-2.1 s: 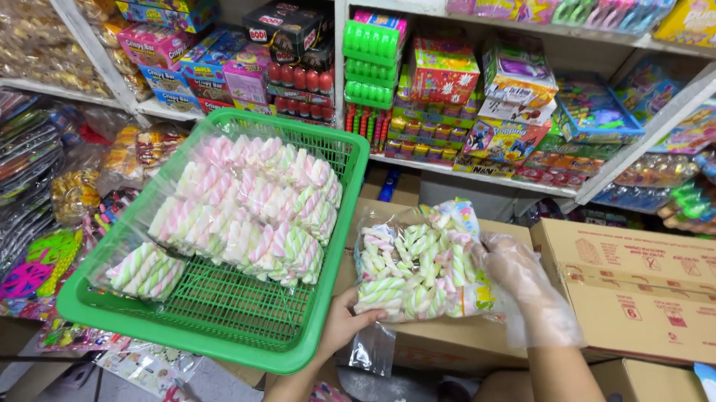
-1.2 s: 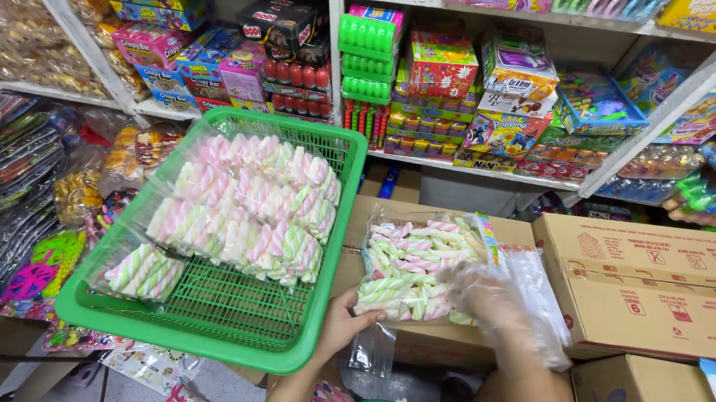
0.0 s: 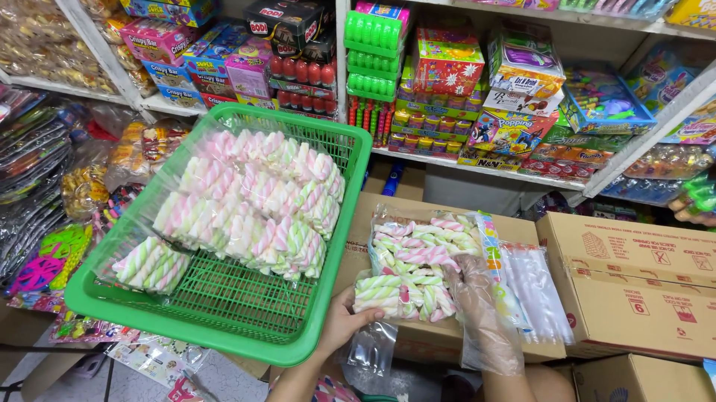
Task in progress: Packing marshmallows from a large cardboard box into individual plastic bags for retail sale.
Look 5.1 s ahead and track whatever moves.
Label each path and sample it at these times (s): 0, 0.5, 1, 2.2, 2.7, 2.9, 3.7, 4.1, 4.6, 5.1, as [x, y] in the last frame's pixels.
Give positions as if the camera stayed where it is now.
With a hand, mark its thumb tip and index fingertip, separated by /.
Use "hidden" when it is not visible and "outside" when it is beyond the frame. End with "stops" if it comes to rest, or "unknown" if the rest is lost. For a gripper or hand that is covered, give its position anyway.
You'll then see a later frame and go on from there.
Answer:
small clear bag of marshmallows: [377, 308] [387, 315] [416, 339] [431, 327] [432, 330] [430, 338] [399, 323] [391, 313] [395, 312] [403, 309]
pink twisted marshmallows: hidden [467, 272] [433, 304] [445, 302] [442, 316] [437, 325] hidden hidden hidden hidden
left hand: [382, 313]/[376, 287] [391, 322]/[385, 298] [420, 349]/[422, 320] [439, 334]/[442, 303] [441, 332]/[448, 307] [434, 330]/[440, 317] [388, 305]/[400, 293] [379, 290]/[393, 288] [384, 289]/[396, 286] [408, 311]/[410, 279]
right hand: [447, 265]/[451, 261] [458, 272]/[462, 264] [448, 315]/[446, 306] [469, 307]/[460, 307] [448, 329]/[439, 309] [446, 338]/[434, 312] [465, 278]/[470, 257] [437, 262]/[428, 271] [438, 257]/[446, 242] [433, 253]/[433, 246]

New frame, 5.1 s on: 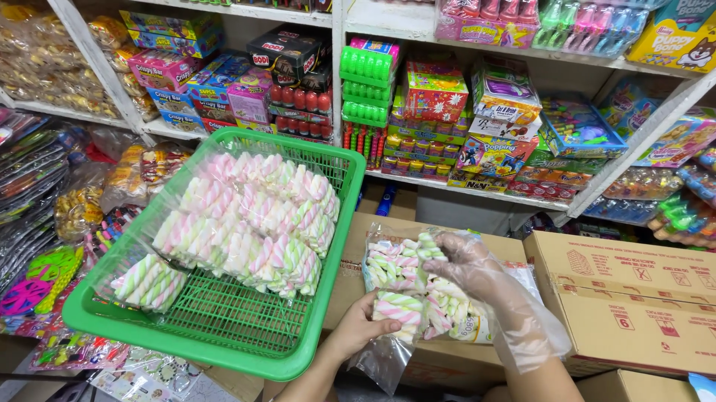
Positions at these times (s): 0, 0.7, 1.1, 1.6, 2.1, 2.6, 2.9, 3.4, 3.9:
small clear bag of marshmallows: [395, 324] [401, 328] [399, 326] [399, 324] [399, 325] [402, 318] [406, 314] [414, 309] [412, 311]
green twisted marshmallows: [430, 248] [408, 291] [403, 307] [403, 306] hidden hidden hidden hidden hidden
left hand: [400, 325]/[401, 294] [407, 326]/[405, 293] [404, 332]/[404, 300] [408, 333]/[402, 299] [409, 327]/[406, 305] [406, 313]/[404, 299] [410, 332]/[403, 289] [415, 330]/[413, 302] [417, 334]/[416, 306]
right hand: [423, 267]/[422, 261] [406, 305]/[406, 283] [430, 279]/[429, 265] [420, 300]/[423, 299] [415, 294]/[406, 290] [412, 294]/[414, 293] [417, 277]/[421, 282] [418, 283]/[413, 264] [415, 271]/[411, 262]

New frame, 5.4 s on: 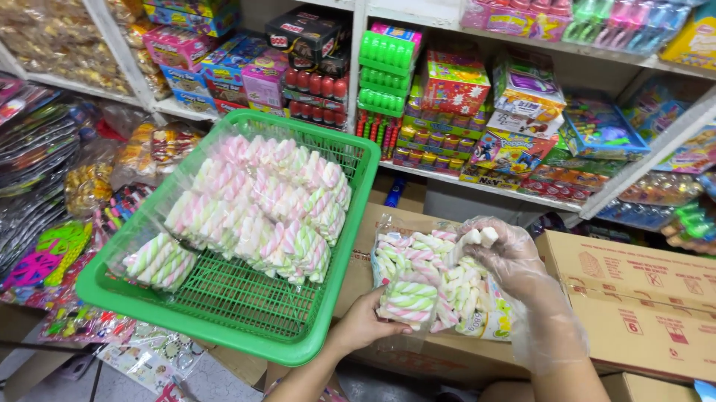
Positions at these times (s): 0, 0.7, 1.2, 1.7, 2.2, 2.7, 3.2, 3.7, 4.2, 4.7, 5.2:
small clear bag of marshmallows: [407, 306] [419, 313] [428, 321] [426, 315] [425, 315] [427, 309] [434, 320] [418, 322] [418, 323] [424, 325] [424, 322]
pale twisted marshmallows: [477, 239] [443, 275] [433, 290] [450, 277] hidden hidden hidden hidden hidden hidden hidden
pastel twisted marshmallows: hidden hidden hidden hidden hidden hidden hidden hidden [458, 291] [460, 285] [436, 295]
left hand: [411, 331]/[408, 295] [418, 336]/[415, 295] [431, 345]/[429, 311] [428, 339]/[428, 301] [428, 339]/[428, 301] [429, 338]/[429, 300] [432, 343]/[438, 304] [413, 315]/[416, 298] [420, 335]/[419, 303] [428, 342]/[429, 305] [433, 337]/[424, 294]
right hand: [464, 250]/[466, 239] [442, 289]/[438, 266] [445, 302]/[433, 285] [456, 285]/[450, 265] [455, 288]/[453, 272] [441, 277]/[434, 262] [444, 286]/[431, 282] [443, 268]/[427, 262] [454, 306]/[451, 296] [445, 296]/[442, 283] [443, 298]/[444, 287]

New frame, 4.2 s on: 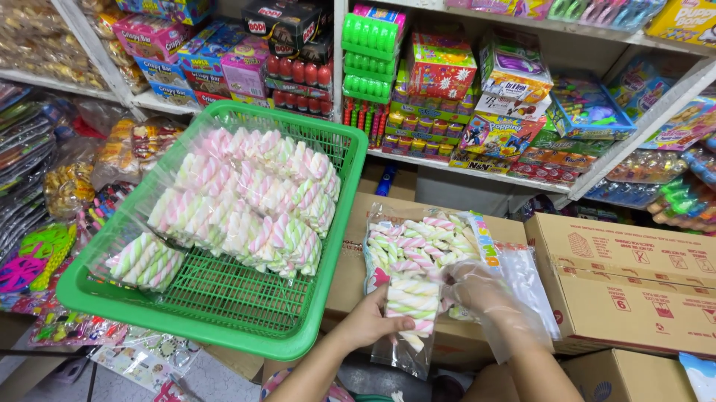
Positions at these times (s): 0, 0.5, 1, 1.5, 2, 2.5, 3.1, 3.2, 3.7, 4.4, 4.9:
small clear bag of marshmallows: [411, 312] [416, 313] [416, 309] [396, 293] [414, 296] [415, 298] [417, 294] [416, 295] [414, 287] [420, 266] [427, 274]
pastel twisted marshmallows: [450, 278] [451, 273] [428, 283] hidden hidden hidden hidden hidden hidden hidden hidden
pale green twisted marshmallow: hidden hidden hidden hidden [459, 251] [418, 278] hidden hidden hidden hidden hidden
left hand: [412, 323]/[411, 291] [421, 330]/[421, 293] [425, 325]/[416, 283] [405, 305]/[397, 277] [419, 317]/[411, 273] [419, 319]/[410, 281] [423, 309]/[413, 272] [425, 302]/[413, 267] [417, 250]/[421, 255] [403, 229]/[401, 233] [431, 251]/[435, 249]
right hand: [446, 293]/[443, 283] [436, 284]/[433, 271] [434, 286]/[435, 275] [449, 282]/[447, 274] [465, 249]/[455, 241] [434, 287]/[429, 275] [428, 280]/[429, 262] [425, 269]/[428, 268] [440, 255]/[439, 242] [421, 310]/[424, 312] [443, 309]/[434, 314]

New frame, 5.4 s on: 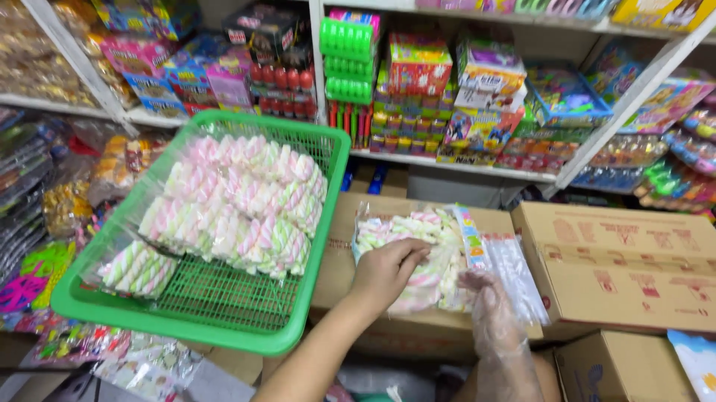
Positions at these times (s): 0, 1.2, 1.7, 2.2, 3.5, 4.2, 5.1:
small clear bag of marshmallows: [416, 279] [166, 242] [144, 266] stops
small clear plastic bag: hidden hidden hidden hidden [513, 288] [396, 373] [385, 348]
left hand: [421, 251]/[427, 247] [145, 228]/[146, 226] [118, 253]/[116, 251] [110, 247]/[96, 232] [443, 328]/[450, 318] [400, 360]/[401, 358] [389, 332]/[387, 332]
right hand: [485, 286]/[470, 273] [465, 311]/[453, 284] unknown

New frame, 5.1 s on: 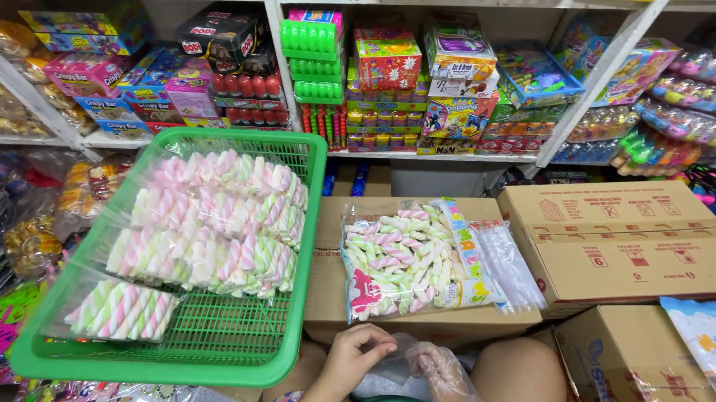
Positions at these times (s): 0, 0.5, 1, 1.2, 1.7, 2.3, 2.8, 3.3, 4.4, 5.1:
small clear plastic bag: [392, 363] [382, 327] [378, 332] [376, 340] [376, 320] [369, 321] [385, 287] [395, 288] [394, 282] [390, 281]
green twisted marshmallows: hidden hidden hidden hidden hidden hidden [433, 219] [418, 251] [410, 248] [425, 232]
left hand: [394, 345]/[392, 345] [370, 310]/[368, 312] [370, 309]/[368, 310] [370, 315]/[368, 316] [363, 294]/[367, 295] [359, 294]/[357, 301] [379, 262]/[379, 257] [384, 267]/[384, 262] [382, 264]/[383, 261] [374, 255]/[380, 257]
right hand: [424, 356]/[413, 365] [461, 256]/[445, 225] [373, 261]/[365, 244] [379, 252]/[374, 244] [437, 247]/[429, 241] [405, 249]/[393, 230] [436, 232]/[435, 209] [420, 264]/[418, 247] [410, 259]/[413, 247] [418, 244]/[420, 230]

